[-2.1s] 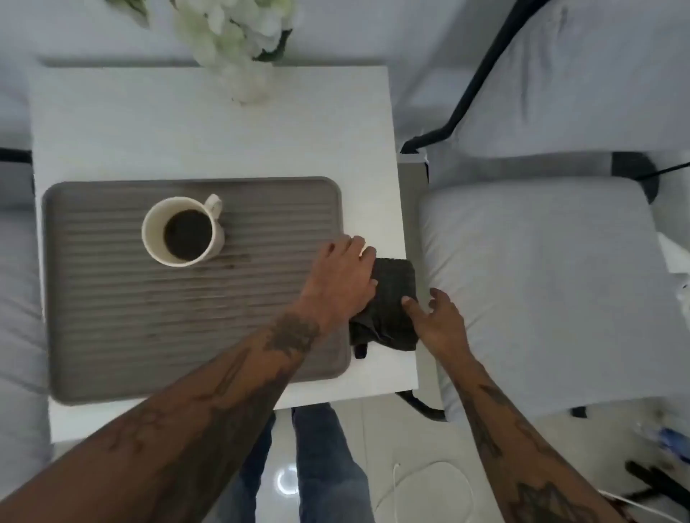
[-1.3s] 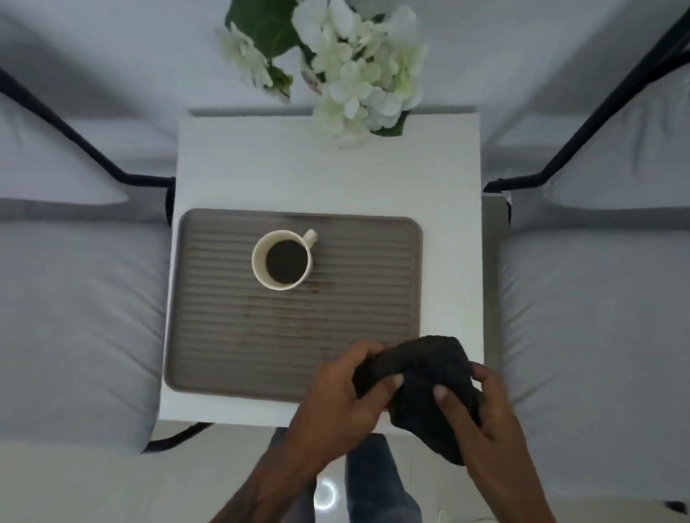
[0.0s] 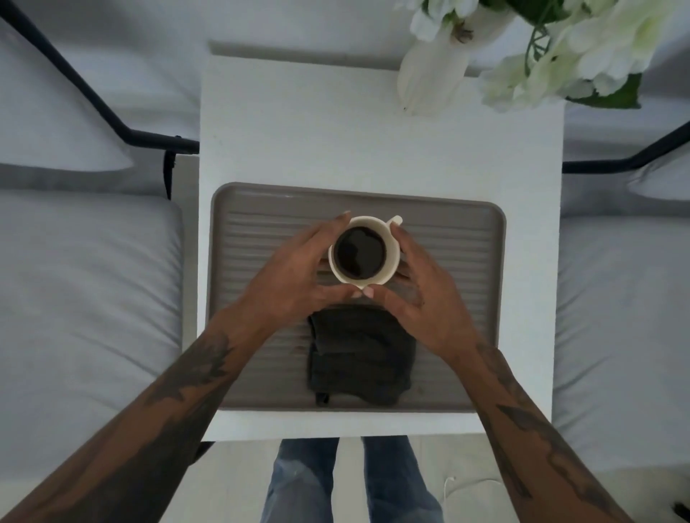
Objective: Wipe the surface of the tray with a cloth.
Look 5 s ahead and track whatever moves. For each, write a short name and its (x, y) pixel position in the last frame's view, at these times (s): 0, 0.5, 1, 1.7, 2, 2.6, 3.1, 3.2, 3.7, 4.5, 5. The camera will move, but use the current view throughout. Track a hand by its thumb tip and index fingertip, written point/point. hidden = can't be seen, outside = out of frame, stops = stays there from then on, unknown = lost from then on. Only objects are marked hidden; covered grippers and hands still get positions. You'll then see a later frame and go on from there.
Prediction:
dark cloth: (361, 355) (361, 355) (361, 355) (300, 349) (437, 353) (397, 361) (281, 345) (283, 345) (379, 331) (369, 318) (441, 310)
cream coffee cup: (364, 252) (263, 221) (247, 220) stops
left hand: (360, 294)/(348, 215) (265, 269)/(244, 187) (235, 308)/(204, 265) (290, 398)/(233, 344) (297, 396)/(235, 340) (303, 406)/(238, 340) (302, 401)/(244, 340) (303, 402)/(243, 340) (307, 404)/(246, 339) (309, 399)/(246, 341) (311, 395)/(247, 339)
right hand: (366, 288)/(389, 228) (273, 259)/(289, 183) (313, 319)/(328, 276) (299, 385)/(275, 348) (445, 374)/(428, 358) (421, 393)/(397, 371) (268, 377)/(260, 346) (294, 379)/(282, 349) (367, 367)/(362, 338) (353, 354)/(353, 326) (441, 339)/(432, 315)

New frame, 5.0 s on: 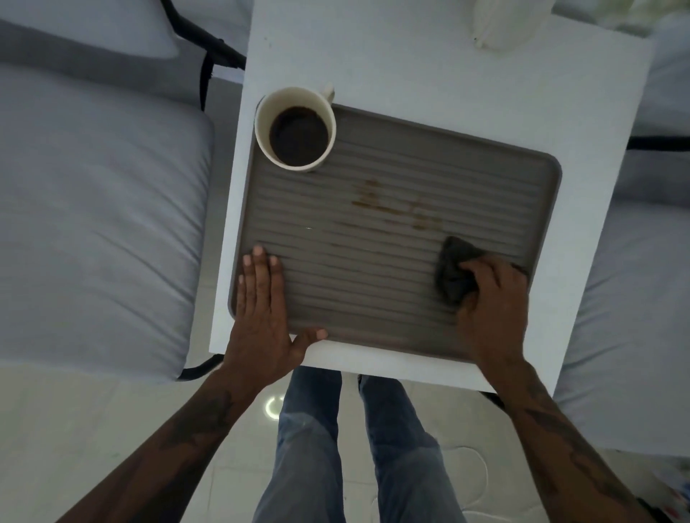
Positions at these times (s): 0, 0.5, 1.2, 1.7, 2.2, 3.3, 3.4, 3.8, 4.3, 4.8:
dark cloth: (464, 272) (324, 243) (310, 225) (442, 241) (425, 238) (418, 221) (384, 213) (480, 223) (447, 215) (326, 236)
right hand: (467, 292)/(461, 269) (338, 267)/(325, 241) (328, 247)/(318, 221) (420, 239)/(442, 229) (423, 233)/(442, 226) (358, 214)/(369, 217) (329, 221)/(338, 207) (428, 214)/(454, 188) (403, 223)/(414, 189) (300, 271)/(302, 238)

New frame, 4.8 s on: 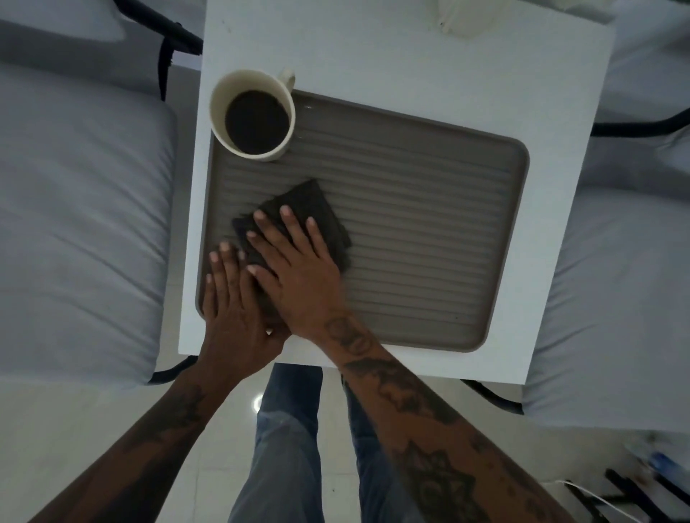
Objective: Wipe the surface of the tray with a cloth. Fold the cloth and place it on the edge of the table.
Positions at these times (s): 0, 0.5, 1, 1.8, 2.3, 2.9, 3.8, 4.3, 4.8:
dark cloth: (295, 229) (338, 256) (438, 290) (345, 268) (352, 245) (430, 263) (598, 400) (637, 403) (592, 382)
left hand: (300, 312)/(239, 260) (295, 311)/(239, 258) (304, 316)/(242, 254) (302, 310)/(245, 259) (311, 316)/(243, 257) (321, 317)/(243, 250) (567, 423)/(554, 399) (622, 397)/(568, 338) (537, 394)/(536, 374)
right hand: (270, 265)/(272, 231) (284, 279)/(293, 242) (370, 286)/(391, 258) (289, 287)/(289, 259) (317, 268)/(318, 234) (433, 258)/(426, 227) (620, 382)/(583, 341) (632, 407)/(611, 343) (601, 387)/(605, 377)

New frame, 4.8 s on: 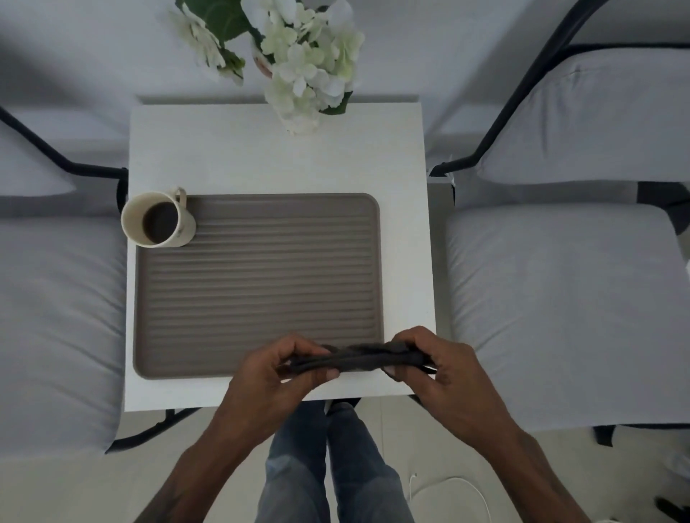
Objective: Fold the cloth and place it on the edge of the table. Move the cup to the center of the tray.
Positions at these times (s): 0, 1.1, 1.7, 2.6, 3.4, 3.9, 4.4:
dark cloth: (361, 358) (447, 365) (439, 270) (408, 286) (391, 289) stops
cream coffee cup: (157, 219) (157, 219) (157, 219) (157, 219) (157, 219) (148, 217) (212, 262)
left hand: (335, 377)/(332, 362) (386, 299)/(383, 286) (404, 278)/(406, 267) (388, 340)/(392, 330) (126, 243)/(100, 198) (135, 250)/(122, 196) (201, 300)/(188, 241)
right hand: (394, 365)/(390, 355) (461, 391)/(447, 379) (472, 274)/(466, 260) (415, 332)/(419, 312) (146, 242)/(165, 200) (154, 246)/(166, 198) (215, 293)/(229, 240)

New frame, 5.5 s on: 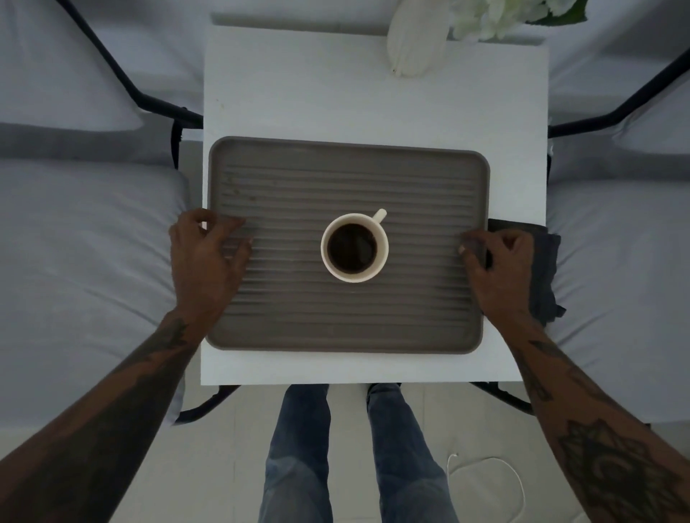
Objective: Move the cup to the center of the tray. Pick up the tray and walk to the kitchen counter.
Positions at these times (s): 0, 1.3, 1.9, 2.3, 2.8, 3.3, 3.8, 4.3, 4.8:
cream coffee cup: (355, 248) (343, 244) (290, 110) hidden hidden hidden hidden hidden hidden
gray-brown ribbed tray: (348, 246) (342, 247) (282, 228) hidden hidden hidden hidden hidden hidden
left hand: (247, 244)/(236, 222) (241, 258)/(225, 227) outside unknown
right hand: (466, 251)/(472, 239) (450, 265)/(470, 230) outside unknown

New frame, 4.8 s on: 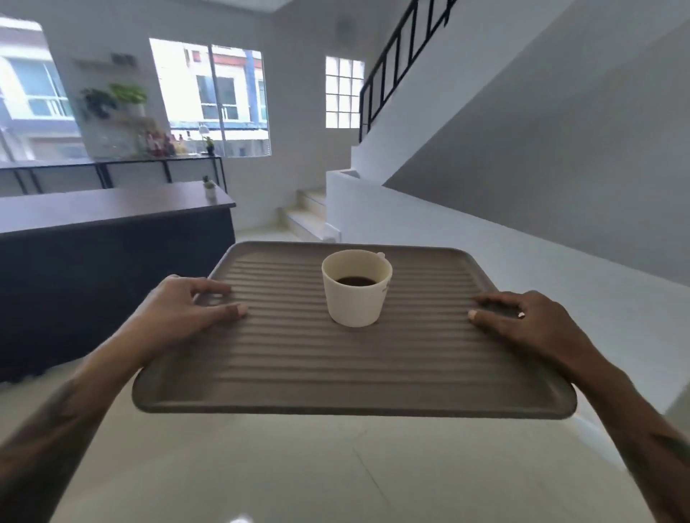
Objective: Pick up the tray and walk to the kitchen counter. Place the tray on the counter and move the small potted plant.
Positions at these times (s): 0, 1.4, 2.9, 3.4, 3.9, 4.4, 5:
cream coffee cup: (357, 287) (184, 186) (149, 190) stops
gray-brown ribbed tray: (354, 321) (184, 216) (153, 212) stops
left hand: (248, 309)/(236, 288) (143, 191)/(128, 194) (116, 197)/(108, 194) (120, 199)/(112, 203) (120, 198)/(112, 201) (120, 197)/(112, 200) (164, 158)/(162, 156)
right hand: (468, 310)/(471, 296) (233, 188)/(234, 185) (181, 192)/(184, 189) (181, 194)/(185, 193) (180, 191)/(185, 192) (179, 190)/(184, 191) (191, 159)/(196, 158)

